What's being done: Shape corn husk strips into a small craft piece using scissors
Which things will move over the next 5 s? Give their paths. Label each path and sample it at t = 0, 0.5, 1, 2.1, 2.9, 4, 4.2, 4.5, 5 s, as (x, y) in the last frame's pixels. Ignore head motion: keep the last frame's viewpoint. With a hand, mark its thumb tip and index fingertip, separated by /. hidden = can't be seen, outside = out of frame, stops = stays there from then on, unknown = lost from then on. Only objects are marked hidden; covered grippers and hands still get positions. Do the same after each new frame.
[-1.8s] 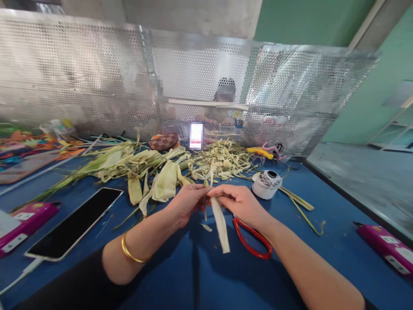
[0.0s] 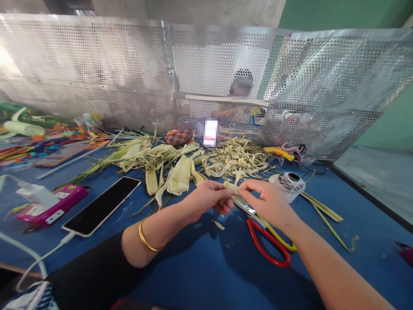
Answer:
knotted pale green corn husk strips: (231, 189) (235, 205) (246, 215) (226, 194) (226, 196) (231, 195) (237, 198) (235, 205) (235, 217)
left hand: (239, 192)/(232, 204) (240, 212)/(237, 223) (252, 230)/(243, 240) (235, 193)/(236, 199) (234, 188)/(235, 189) (234, 190)/(236, 196) (242, 193)/(239, 206) (244, 207)/(242, 218) (252, 227)/(251, 239)
right hand: (239, 190)/(243, 201) (235, 194)/(234, 199) (250, 175)/(248, 184) (241, 197)/(234, 197) (224, 217)/(226, 223) (235, 196)/(238, 205) (236, 186)/(235, 193) (232, 188)/(240, 201) (228, 201)/(233, 206)

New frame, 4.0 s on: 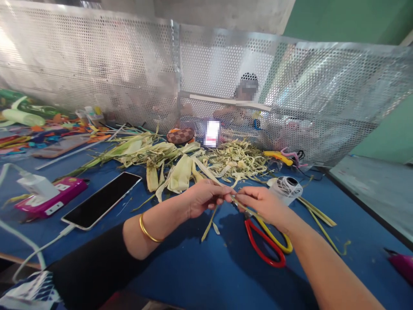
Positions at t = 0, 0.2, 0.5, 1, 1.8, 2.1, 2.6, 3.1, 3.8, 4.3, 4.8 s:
knotted pale green corn husk strips: (231, 195) (237, 198) (235, 205) (235, 217) (236, 206) (237, 202) (228, 192) (228, 191) (230, 194) (234, 194) (236, 194)
left hand: (234, 191)/(236, 197) (242, 194)/(239, 207) (244, 208)/(241, 218) (250, 227)/(250, 239) (243, 196)/(247, 215) (241, 201)/(244, 210) (227, 186)/(231, 192) (230, 191)/(234, 193) (241, 195)/(239, 199) (243, 200)/(241, 204) (239, 191)/(238, 202)
right hand: (235, 196)/(237, 205) (237, 187)/(235, 194) (233, 189)/(240, 202) (228, 201)/(233, 207) (247, 179)/(252, 192) (238, 186)/(242, 200) (235, 199)/(226, 196) (233, 201)/(226, 205) (247, 190)/(237, 190) (236, 189)/(237, 193) (236, 184)/(240, 197)

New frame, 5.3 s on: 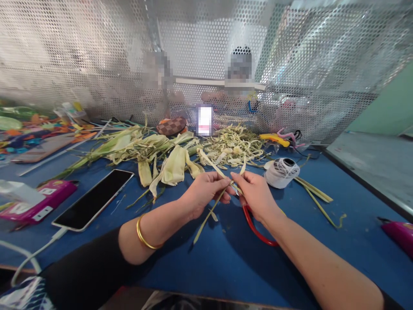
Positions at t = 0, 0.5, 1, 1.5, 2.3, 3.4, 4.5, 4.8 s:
knotted pale green corn husk strips: (231, 183) (228, 181) (223, 179) (229, 190) (232, 190) (223, 177) (230, 192) (227, 183)
left hand: (234, 180)/(230, 186) (229, 178)/(226, 184) (226, 177)/(224, 183) (237, 202)/(237, 204) (236, 186)/(233, 195) (225, 172)/(223, 176) (231, 192)/(230, 195) (228, 182)/(227, 186)
right hand: (230, 172)/(237, 187) (231, 170)/(232, 180) (226, 179)/(229, 187) (229, 180)/(232, 188) (235, 184)/(236, 190) (229, 182)/(235, 190) unknown

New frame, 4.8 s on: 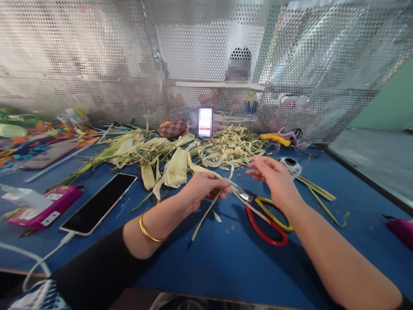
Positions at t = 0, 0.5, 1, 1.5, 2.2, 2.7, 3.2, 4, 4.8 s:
knotted pale green corn husk strips: (229, 184) (234, 174) (230, 179) (225, 178) (233, 193) (237, 205) (222, 184) (216, 182) (225, 179)
left hand: (230, 183)/(229, 187) (225, 170)/(222, 181) (232, 179)/(233, 183) (226, 176)/(230, 179) (243, 199)/(241, 208) (247, 208)/(244, 217) (223, 180)/(229, 184) (221, 174)/(230, 174) (220, 168)/(228, 176)
right hand: (252, 161)/(251, 165) (242, 174)/(240, 179) (236, 178)/(237, 183) (244, 170)/(243, 176) (230, 187)/(232, 191) (250, 162)/(252, 169) (231, 192)/(228, 192) (217, 205)/(209, 201) (234, 184)/(234, 184)

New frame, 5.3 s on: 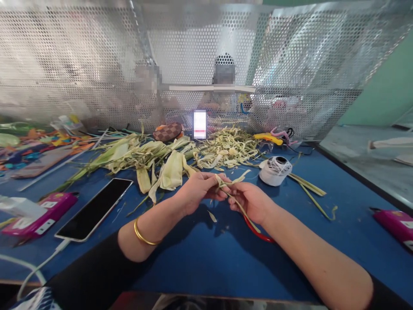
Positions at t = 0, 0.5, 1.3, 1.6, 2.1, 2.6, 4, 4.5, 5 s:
left hand: (224, 176)/(230, 183) (222, 176)/(223, 176) (231, 186)/(230, 189) (233, 193)/(232, 196) (217, 174)/(219, 177) (221, 175)/(220, 181) (232, 190)/(220, 186) (232, 189)/(225, 188) (229, 184)/(224, 188)
right hand: (226, 188)/(222, 185) (224, 183)/(222, 188) (232, 174)/(235, 183) (229, 177)/(233, 186) (232, 177)/(232, 178) (221, 189)/(224, 198) (229, 182)/(229, 185) (229, 181)/(233, 186) (244, 163)/(235, 164)

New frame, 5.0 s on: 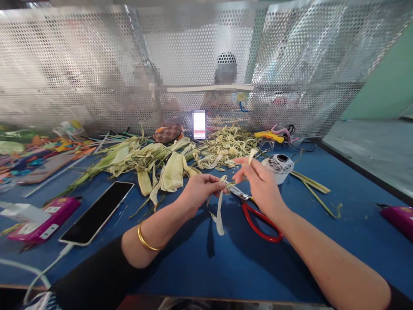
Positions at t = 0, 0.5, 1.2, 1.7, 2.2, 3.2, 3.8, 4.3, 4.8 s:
knotted pale green corn husk strips: (225, 183) (226, 187) (226, 183) (226, 184) (228, 186) (235, 203) (237, 208) (228, 198) (221, 188)
left hand: (229, 184)/(224, 188) (232, 190)/(226, 192) (229, 186)/(225, 188) (228, 187)/(226, 189) (230, 191)/(228, 193) (233, 208)/(235, 216) (243, 213)/(235, 221) (239, 196)/(234, 204) (230, 183)/(226, 193)
right hand: (243, 162)/(234, 164) (247, 158)/(236, 160) (242, 163)/(240, 163) (231, 183)/(233, 187) (231, 181)/(231, 182) (230, 185)/(235, 191) (238, 167)/(240, 176) (235, 170)/(236, 176) (229, 182)/(227, 181)

